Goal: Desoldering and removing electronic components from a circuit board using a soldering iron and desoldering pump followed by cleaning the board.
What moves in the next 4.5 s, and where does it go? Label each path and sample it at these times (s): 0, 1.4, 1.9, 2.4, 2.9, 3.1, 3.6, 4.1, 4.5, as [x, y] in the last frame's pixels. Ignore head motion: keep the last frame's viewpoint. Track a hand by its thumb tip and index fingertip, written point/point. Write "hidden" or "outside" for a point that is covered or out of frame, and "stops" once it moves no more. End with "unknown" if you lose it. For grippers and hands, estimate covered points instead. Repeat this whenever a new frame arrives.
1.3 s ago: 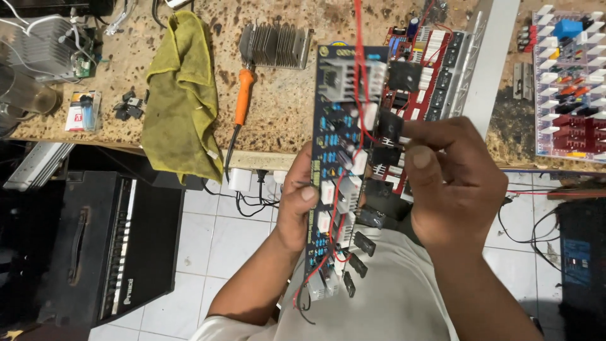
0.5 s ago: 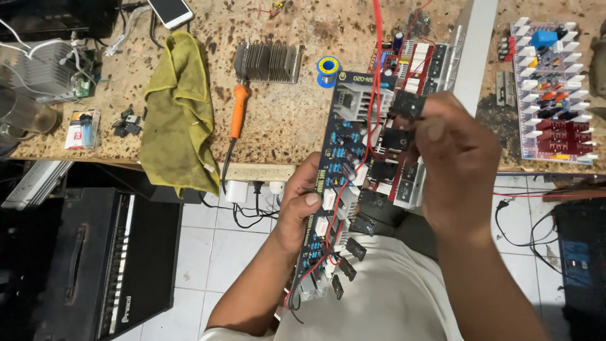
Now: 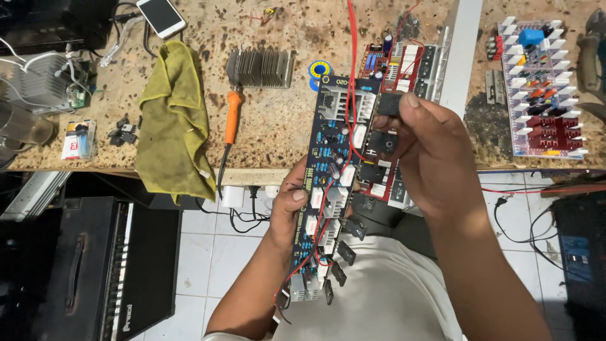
long blue circuit board: [333, 185] [290, 169] [268, 165] [269, 166] [269, 156] [275, 157] [294, 162] stops
left hand: [308, 195]/[339, 161] [266, 170]/[284, 144] [238, 162]/[282, 143] [238, 158]/[272, 134] [246, 168]/[265, 137] [251, 174]/[267, 141] [269, 189]/[269, 148] [269, 187]/[268, 147] [262, 182]/[265, 144]
right hand: [408, 100]/[392, 119] [338, 220]/[326, 213] [331, 263]/[336, 217] [343, 246]/[345, 211] [344, 231]/[339, 206] [345, 231]/[336, 209] [334, 244]/[329, 214] [339, 245]/[337, 210] [351, 253]/[352, 252]

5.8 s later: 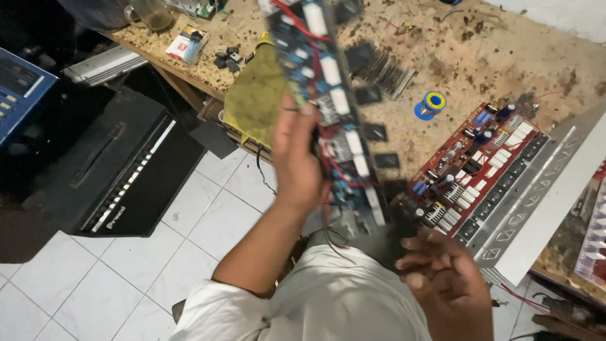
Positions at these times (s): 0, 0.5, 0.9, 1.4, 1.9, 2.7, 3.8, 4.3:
long blue circuit board: [327, 109] [157, 28] [171, 28] [243, 157] [258, 184] [246, 144] [214, 144] [231, 142]
yellow cloth: [252, 99] [293, 45] [284, 58] [301, 100] [324, 119] [302, 234] [344, 197] [326, 200]
left hand: [311, 108]/[304, 75] [87, 24]/outside [132, 15]/outside [240, 138]/[259, 146] [245, 139]/[261, 151] [288, 158]/[265, 140] [214, 135]/[225, 129] [248, 149]/[253, 142]
right hand: [412, 273]/[425, 239] [315, 140]/[324, 136] [298, 79]/[294, 80] [296, 147]/[305, 122] [304, 154]/[303, 144] [319, 160]/[309, 169] [406, 181]/[381, 161] [352, 209]/[355, 186]

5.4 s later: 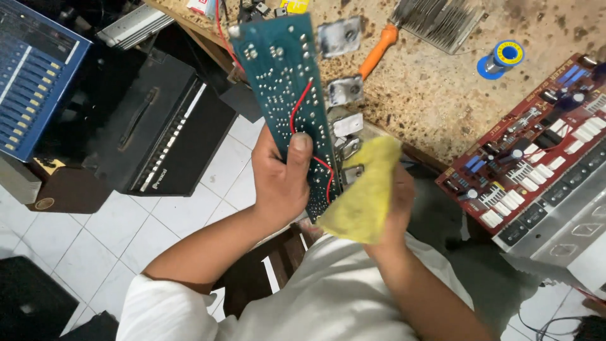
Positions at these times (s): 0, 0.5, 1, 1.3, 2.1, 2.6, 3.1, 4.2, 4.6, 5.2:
long blue circuit board: [297, 125] [312, 127] [315, 136] [317, 140] [272, 115] [254, 109] [290, 125] [336, 152] [312, 143] [305, 153]
yellow cloth: [365, 194] [346, 195] [387, 191] [363, 182] [381, 165] [380, 154] [384, 163] [363, 170] [391, 154] [391, 163]
left hand: [300, 138]/[306, 125] [312, 143]/[320, 130] [319, 140]/[324, 131] [322, 140]/[327, 134] [271, 117]/[276, 116] [247, 111]/[258, 120] [289, 113]/[300, 117] [335, 144]/[335, 138] [306, 116]/[320, 131] [303, 150]/[324, 155]
right hand: [370, 162]/[363, 169] [377, 145]/[362, 169] [397, 143]/[379, 157] [365, 152]/[381, 152] [421, 136]/[420, 143] [428, 134]/[421, 135] [414, 184]/[411, 180] [383, 126]/[361, 143] [424, 118]/[402, 105] [430, 144]/[416, 128]

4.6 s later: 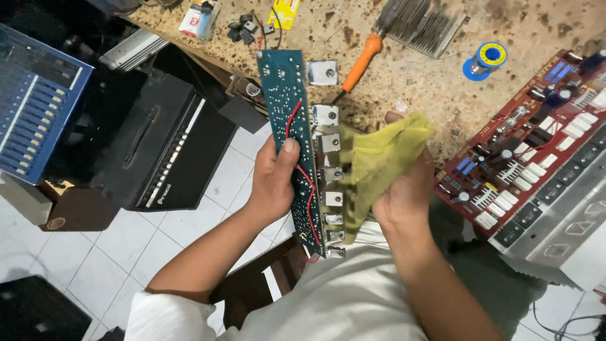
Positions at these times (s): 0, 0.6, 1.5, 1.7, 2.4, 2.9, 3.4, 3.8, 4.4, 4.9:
long blue circuit board: [297, 156] [292, 166] [292, 151] [304, 153] [333, 171] [339, 179] [332, 179] [341, 184] [332, 183] [331, 181]
yellow cloth: [379, 163] [381, 171] [397, 154] [401, 154] [374, 162] [388, 163] [405, 175] [409, 144] [394, 160] [414, 161]
left hand: [290, 132]/[306, 144] [290, 164]/[312, 167] [287, 129]/[303, 143] [306, 137]/[313, 147] [336, 165]/[338, 165] [346, 170]/[343, 173] [334, 170]/[336, 175] [345, 178]/[343, 181] [340, 179]/[333, 185] [334, 168]/[328, 181]
right hand: [408, 127]/[387, 115] [418, 151]/[403, 136] [460, 129]/[437, 110] [427, 135]/[418, 121] [381, 153]/[378, 151] [402, 158]/[387, 159] [414, 154]/[403, 152] [409, 147]/[408, 136] [408, 144]/[397, 144] [433, 139]/[412, 139]

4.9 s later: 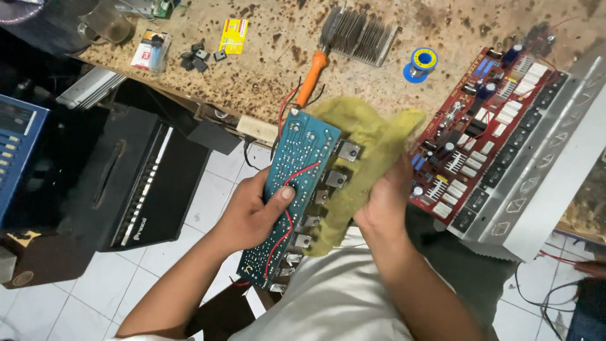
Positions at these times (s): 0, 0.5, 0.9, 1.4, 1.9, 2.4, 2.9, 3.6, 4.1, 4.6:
long blue circuit board: [289, 196] [289, 194] [293, 198] [239, 172] [240, 170] [242, 168] [237, 169] [211, 162] [187, 164] [176, 162]
yellow cloth: [365, 166] [368, 170] [361, 172] [316, 195] [314, 200] [292, 217] [285, 221] [285, 231] [298, 220] [284, 225]
left hand: [289, 184]/[287, 196] [289, 188]/[289, 197] [293, 188]/[290, 197] [229, 144]/[241, 165] [228, 143]/[241, 164] [229, 141]/[241, 161] [219, 145]/[234, 164] [190, 144]/[211, 159] [154, 149]/[176, 164] [149, 155]/[172, 163]
right hand: [378, 144]/[359, 147] [382, 156]/[367, 152] [366, 162]/[365, 162] [333, 184]/[325, 189] [322, 186]/[317, 195] [291, 199]/[293, 220] [286, 205]/[290, 219] [283, 224]/[288, 227] [301, 213]/[295, 210] [285, 216]/[286, 212]

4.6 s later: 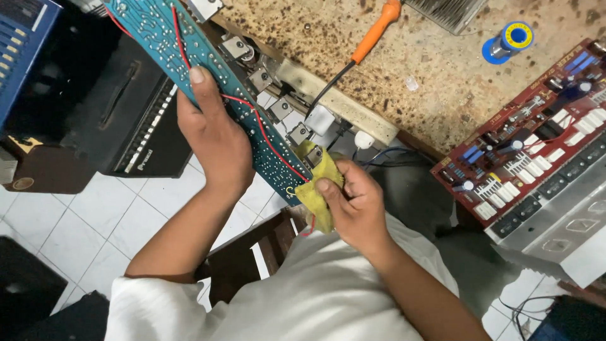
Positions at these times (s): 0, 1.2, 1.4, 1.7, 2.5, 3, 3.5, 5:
long blue circuit board: [220, 93] [207, 94] [226, 99] [211, 98] [235, 106] [252, 116] [264, 126] [309, 132]
yellow cloth: [318, 189] [333, 198] [331, 190] [335, 202] [362, 195] [358, 197] [357, 195] [390, 198]
left hand: [192, 76]/[214, 94] [175, 83]/[207, 87] [199, 87]/[222, 102] [178, 79]/[215, 81] [206, 85]/[247, 94] [226, 89]/[262, 97] [240, 95]/[279, 106] [291, 101]/[314, 127]
right hand: [323, 180]/[322, 176] [336, 184]/[337, 178] [337, 168]/[344, 177] [347, 191]/[338, 164] [394, 188]/[387, 177] [391, 191]/[382, 179] [390, 189]/[381, 176] [456, 163]/[439, 150]

